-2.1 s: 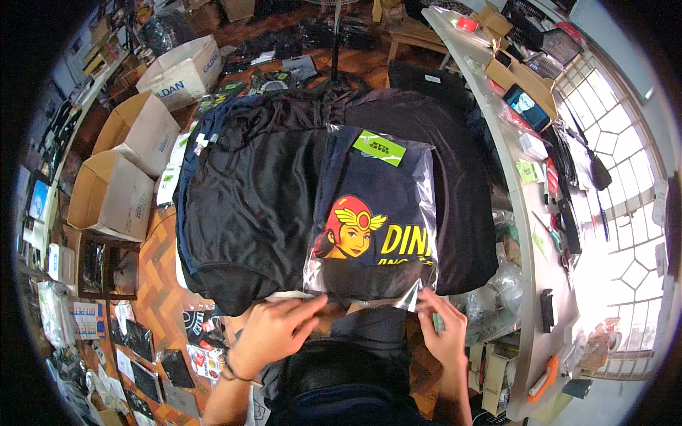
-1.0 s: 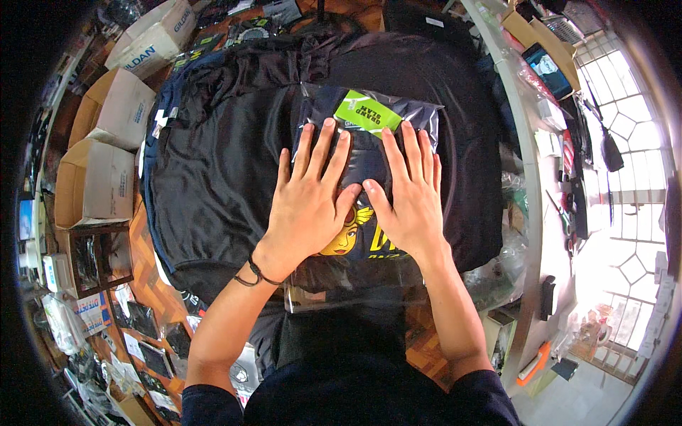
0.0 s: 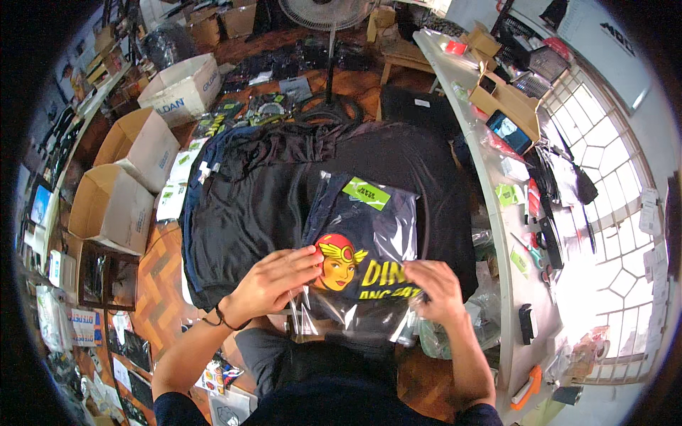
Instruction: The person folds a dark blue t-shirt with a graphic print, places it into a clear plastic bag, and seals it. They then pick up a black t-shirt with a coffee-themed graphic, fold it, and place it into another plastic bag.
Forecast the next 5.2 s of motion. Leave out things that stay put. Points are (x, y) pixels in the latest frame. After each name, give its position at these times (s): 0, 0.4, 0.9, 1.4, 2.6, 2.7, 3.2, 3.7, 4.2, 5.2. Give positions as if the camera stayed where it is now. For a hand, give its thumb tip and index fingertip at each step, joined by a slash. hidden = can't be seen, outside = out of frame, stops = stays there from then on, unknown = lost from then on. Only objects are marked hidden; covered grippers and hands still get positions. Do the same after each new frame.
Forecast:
navy graphic t-shirt in clear plastic bag: (360, 247) (371, 238) (357, 247) (358, 245) (362, 243) (364, 243) (362, 249) (356, 245) (343, 239) (356, 248)
thin clear adhesive liner strip: hidden hidden (348, 161) (348, 161) (346, 164) (347, 162) (437, 156) (461, 234) hidden hidden
left hand: (302, 285)/(320, 268) (294, 140)/(293, 141) (360, 237)/(353, 203) (324, 183)/(314, 177) (307, 167)/(306, 165) (306, 165)/(305, 164) (302, 162)/(304, 162) (292, 157)/(296, 157) (289, 154)/(293, 152) (307, 164)/(302, 166)
right hand: (417, 291)/(411, 267) (441, 170)/(435, 163) (369, 226)/(366, 201) (369, 222)/(366, 200) (310, 164)/(314, 161) (310, 160)/(313, 158) (478, 157)/(478, 159) (475, 282)/(476, 278) (470, 330)/(471, 321) (422, 342)/(419, 341)

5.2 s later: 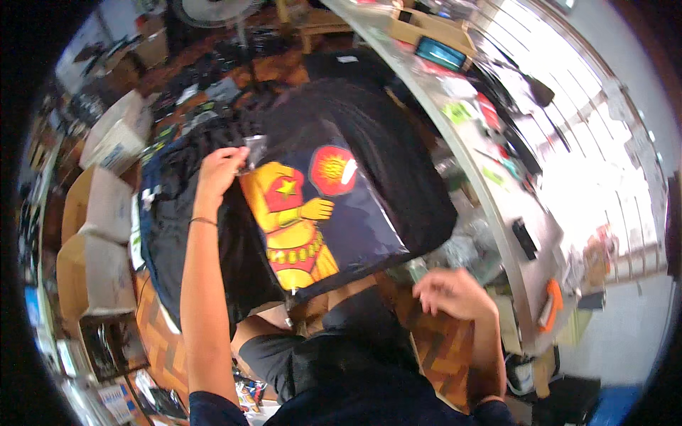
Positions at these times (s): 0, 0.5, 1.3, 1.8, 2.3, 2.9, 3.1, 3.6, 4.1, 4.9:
navy graphic t-shirt in clear plastic bag: (318, 218) (323, 215) (337, 210) (324, 234) (321, 230) (324, 224) (324, 224) (324, 226) (325, 233) (326, 238)
left hand: (240, 153)/(238, 157) (245, 169)/(236, 179) (226, 160)/(242, 157) (246, 163)/(254, 172) (253, 169)/(257, 170) (239, 159)/(256, 162) (248, 162)/(257, 163) (250, 182)/(254, 175) (251, 205)/(253, 191) (245, 226)/(239, 207)
right hand: (420, 293)/(417, 293) (332, 137)/(338, 143) (415, 114)/(409, 110) (361, 143)/(359, 141) (355, 148)/(353, 151) (386, 126)/(361, 146) (370, 138)/(362, 143) (379, 158)/(372, 155) (380, 172)/(370, 163) (384, 182)/(380, 156)

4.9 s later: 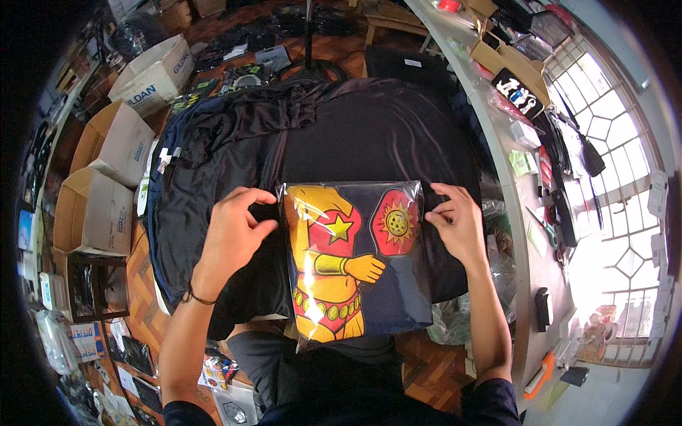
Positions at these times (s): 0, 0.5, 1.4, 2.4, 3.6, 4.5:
navy graphic t-shirt in clear plastic bag: (356, 260) (354, 258) (360, 257) (383, 270) (355, 219) (348, 236)
left hand: (269, 222)/(268, 199) (360, 236)/(351, 190) unknown
right hand: (431, 214)/(435, 186) (376, 228)/(384, 186) (370, 233)/(380, 193) (450, 221)/(435, 171) (368, 192)/(365, 161) (401, 252)/(403, 234)

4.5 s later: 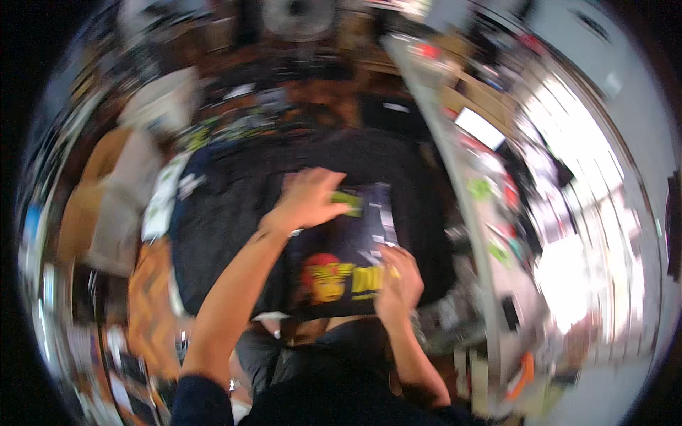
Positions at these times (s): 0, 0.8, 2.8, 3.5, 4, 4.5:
navy graphic t-shirt in clear plastic bag: (341, 247) (188, 195) (150, 294) stops
black coffee graphic t-shirt: (261, 202) (261, 202) (312, 233) (320, 234) (303, 257) (311, 250)
left hand: (348, 213)/(341, 182) (147, 243)/(154, 230) (217, 296)/(204, 281) (198, 308)/(188, 290) (203, 362)/(209, 342) (197, 332)/(199, 322)
right hand: (381, 263)/(382, 249) (441, 284)/(438, 273) (363, 304)/(356, 294) (382, 306)/(372, 286) (472, 316)/(472, 301) (507, 275)/(505, 266)

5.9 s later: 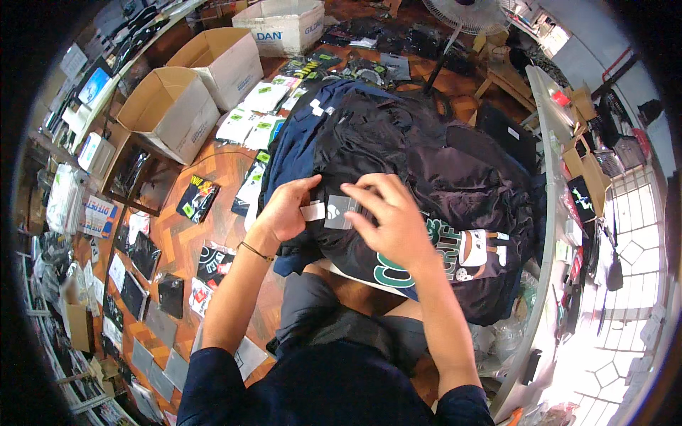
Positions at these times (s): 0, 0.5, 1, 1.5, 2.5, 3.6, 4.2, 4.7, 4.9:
black coffee graphic t-shirt: (426, 202) (429, 203) (426, 216) (428, 205) (424, 204) (409, 195) (412, 195) (413, 194) (419, 197)
white fabric care tag: (313, 212) (310, 210) (286, 202) (331, 231) (346, 236) (357, 221) (352, 229) (352, 232) (347, 233)
left hand: (314, 176)/(325, 183) (315, 180)/(322, 185) (285, 171)/(303, 170) (313, 185)/(353, 189) (334, 217)/(337, 212) (335, 234)/(331, 233) (334, 236)/(336, 229) (335, 221)/(331, 229) (332, 220)/(330, 230)
right hand: (358, 216)/(354, 193) (351, 237)/(351, 231) (451, 345)/(454, 339) (386, 285)/(394, 263) (346, 236)/(343, 235) (367, 220)/(368, 211) (347, 230)/(351, 225) (350, 236)/(351, 225) (349, 236)/(349, 227)

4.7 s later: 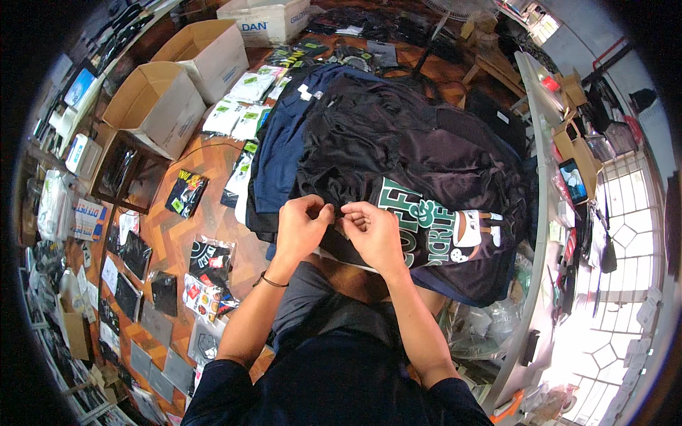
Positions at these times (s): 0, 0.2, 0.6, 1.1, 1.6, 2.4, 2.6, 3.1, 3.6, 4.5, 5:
black coffee graphic t-shirt: (405, 176) (411, 178) (431, 188) (421, 185) (408, 186) (406, 181) (405, 183) (413, 183) (399, 182) (385, 179) (391, 174)
white fabric care tag: (345, 216) (339, 217) hidden hidden hidden hidden (326, 311) hidden hidden hidden hidden
left hand: (327, 205)/(323, 214) (324, 205)/(322, 215) (318, 201)/(309, 217) (313, 197)/(308, 213) (331, 215)/(328, 226) (322, 196)/(322, 210) (325, 198)/(328, 211) (308, 201)/(325, 205) (325, 236)/(321, 201) (329, 233)/(324, 199) (330, 235)/(327, 202)
right hand: (343, 220)/(344, 209) (342, 220)/(342, 211) (324, 217)/(330, 212) (323, 215)/(327, 213) (335, 245)/(335, 239) (300, 327)/(303, 320) (327, 310)/(332, 307) (484, 324)/(491, 318) (434, 313)/(438, 307) (337, 230)/(332, 224) (357, 202)/(358, 200)

